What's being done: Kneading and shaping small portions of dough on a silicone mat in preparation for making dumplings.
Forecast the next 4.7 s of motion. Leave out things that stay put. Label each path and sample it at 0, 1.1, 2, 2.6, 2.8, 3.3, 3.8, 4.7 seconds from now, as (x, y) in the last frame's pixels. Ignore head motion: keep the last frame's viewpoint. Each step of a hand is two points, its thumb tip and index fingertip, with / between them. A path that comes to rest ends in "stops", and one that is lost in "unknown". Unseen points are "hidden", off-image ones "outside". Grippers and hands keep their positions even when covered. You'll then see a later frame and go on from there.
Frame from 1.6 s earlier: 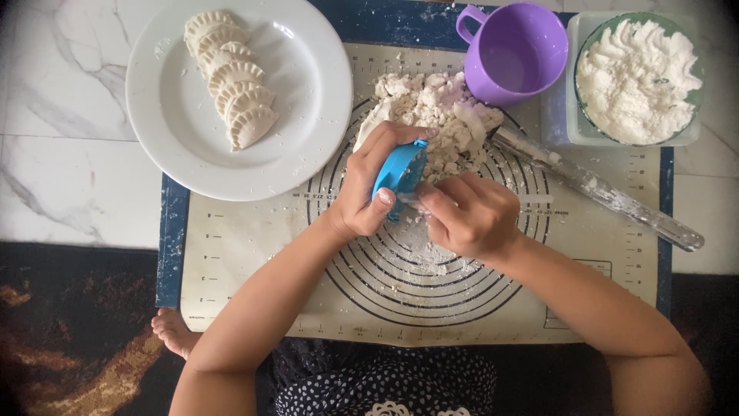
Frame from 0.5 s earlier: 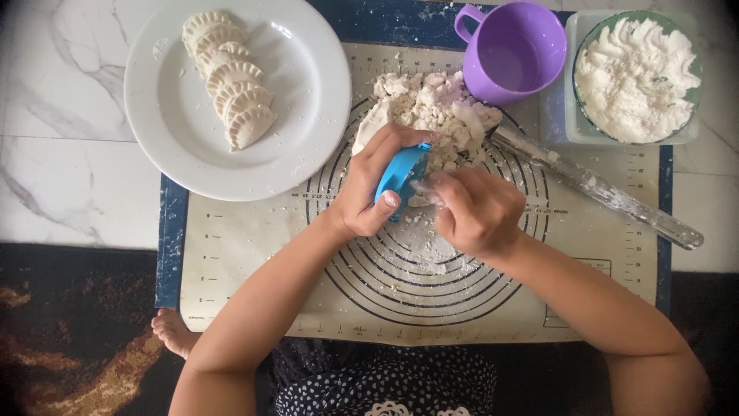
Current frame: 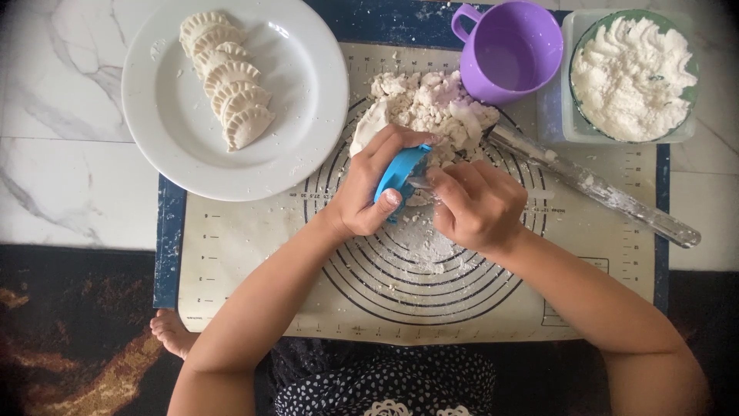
blue dumpling mold: (401, 176) (403, 176) (401, 174) (401, 174) (401, 174) (399, 169) (366, 137) (319, 112)
clear plastic knife: (418, 183) (421, 179) (422, 175) (422, 175) (421, 175) (429, 159) (447, 133) (481, 202)
left hand: (393, 200)/(431, 141) (398, 197)/(433, 141) (405, 194)/(432, 140) (405, 193)/(430, 140) (404, 194)/(429, 141) (406, 186)/(430, 131) (348, 112)/(349, 72) (275, 92)/(290, 59)
right hand: (443, 176)/(420, 170) (442, 173)/(434, 178) (440, 173)/(433, 172) (442, 171)/(432, 174) (442, 171)/(433, 175) (454, 161)/(444, 164) (476, 147)/(463, 128) (482, 134)/(489, 108)

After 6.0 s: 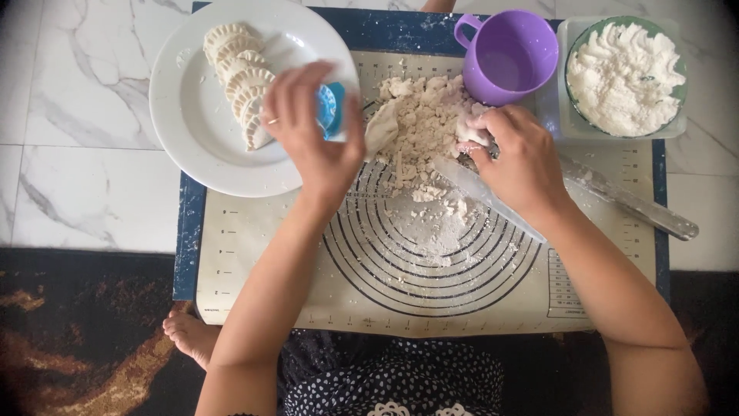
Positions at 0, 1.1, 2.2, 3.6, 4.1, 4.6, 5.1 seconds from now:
blue dumpling mold: (328, 110) (301, 108) stops
small lump of dough: (469, 127) (443, 138) (478, 158) (501, 177) (502, 181) (464, 168) (431, 203)
left hand: (351, 94)/(335, 66) (418, 135)/(414, 132) (433, 171)/(435, 132) (460, 215)/(451, 132) (458, 198)/(445, 116) (401, 127)/(404, 92) (402, 121)/(396, 88)
right hand: (476, 143)/(479, 123) (465, 140)/(460, 128) (506, 109)/(463, 147) (543, 124)/(512, 190) (533, 125)/(511, 188) (463, 191)/(454, 158) (453, 201)/(430, 182)

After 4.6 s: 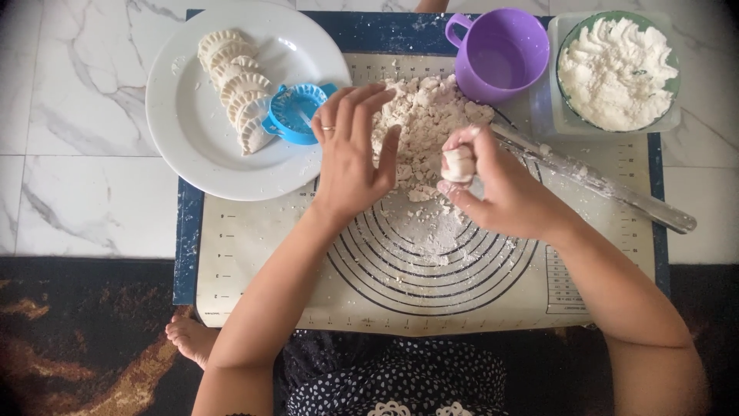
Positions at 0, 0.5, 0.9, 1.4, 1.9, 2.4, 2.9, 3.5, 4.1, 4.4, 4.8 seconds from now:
small lump of dough: (458, 165) (427, 201) (419, 202) (410, 200) (438, 211) (412, 211) (385, 217) (387, 210) (354, 214) (361, 246) (394, 224)
left hand: (394, 126)/(396, 91) (395, 120)/(387, 87) (394, 121)/(388, 91) (395, 127)/(389, 99) (393, 128)/(382, 94) (383, 127)/(371, 97) (382, 124)/(369, 94) (374, 118)/(361, 88) (364, 111)/(345, 83) stops
right hand: (459, 188)/(448, 155) (449, 199)/(425, 180) (429, 201)/(414, 188) (433, 195)/(409, 187) (457, 213)/(438, 199) (426, 211)/(408, 198) (394, 223)/(378, 204) (387, 215)/(377, 214) (374, 217)/(359, 217) (378, 243)/(359, 244) (410, 223)/(390, 216)

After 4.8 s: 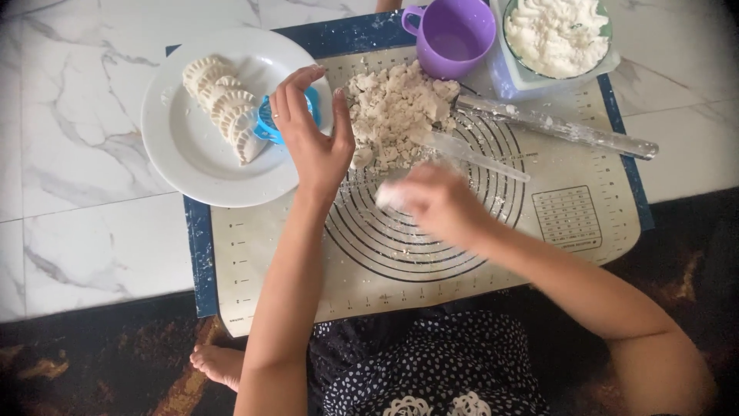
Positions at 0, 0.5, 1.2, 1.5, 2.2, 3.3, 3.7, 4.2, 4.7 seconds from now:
small lump of dough: (389, 196) (435, 147) (417, 162) (413, 161) (438, 182) (434, 173) (432, 169) (435, 173) (442, 191)
left hand: (341, 94)/(322, 73) (346, 97)/(327, 74) (357, 96)/(342, 75) (385, 119)/(380, 97) (425, 183)/(424, 162) (428, 186)/(426, 166) (426, 178)/(422, 166) (424, 178)/(426, 171) (429, 211)/(431, 182)
right hand: (403, 193)/(384, 188) (445, 149)/(429, 136) (433, 162)/(414, 159) (430, 158)/(415, 156) (466, 194)/(441, 167) (448, 183)/(432, 162) (451, 175)/(435, 159) (453, 179)/(436, 163) (461, 205)/(444, 173)

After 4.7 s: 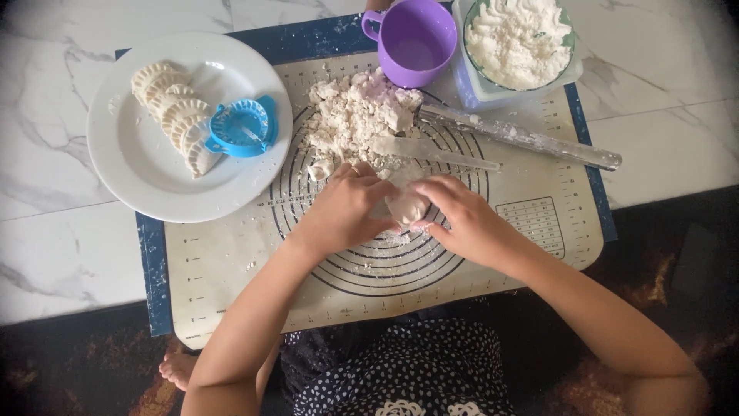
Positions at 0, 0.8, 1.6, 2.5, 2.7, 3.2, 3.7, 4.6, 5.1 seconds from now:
small lump of dough: (408, 206) (401, 205) (392, 196) (400, 209) (397, 202) (398, 202) (397, 219) (396, 210) (395, 222)
left hand: (394, 226)/(395, 198) (399, 212)/(391, 201) (386, 214)/(383, 186) (403, 218)/(386, 203) (404, 212)/(387, 200) (388, 210)/(385, 205) (389, 215)/(389, 200) (399, 219)/(393, 193) (401, 233)/(388, 202)
right hand: (428, 219)/(410, 187) (419, 205)/(400, 194) (417, 195)/(397, 196) (419, 218)/(401, 197) (424, 213)/(400, 195) (422, 211)/(396, 198) (424, 236)/(400, 201) (419, 216)/(396, 203) (421, 235)/(393, 214)

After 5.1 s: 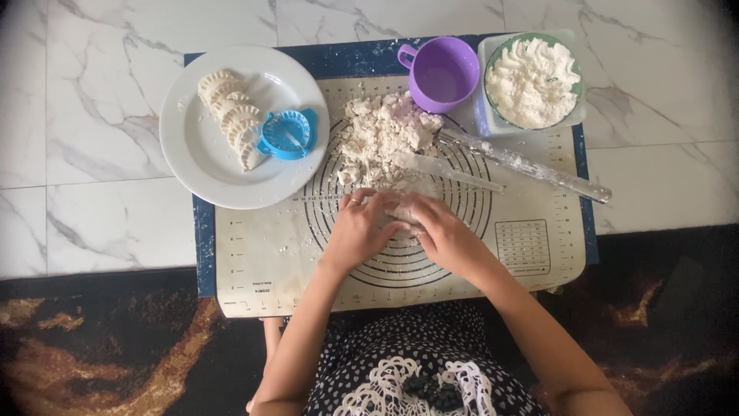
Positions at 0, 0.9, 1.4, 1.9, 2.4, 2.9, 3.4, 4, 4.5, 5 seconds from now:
left hand: (405, 223)/(397, 196) (406, 217)/(396, 205) (400, 208)/(393, 207) (404, 224)/(399, 205) (401, 221)/(396, 205) (400, 206)/(395, 200) (398, 205)/(396, 201) (393, 235)/(393, 206) (400, 214)/(395, 201) (397, 211)/(392, 206)

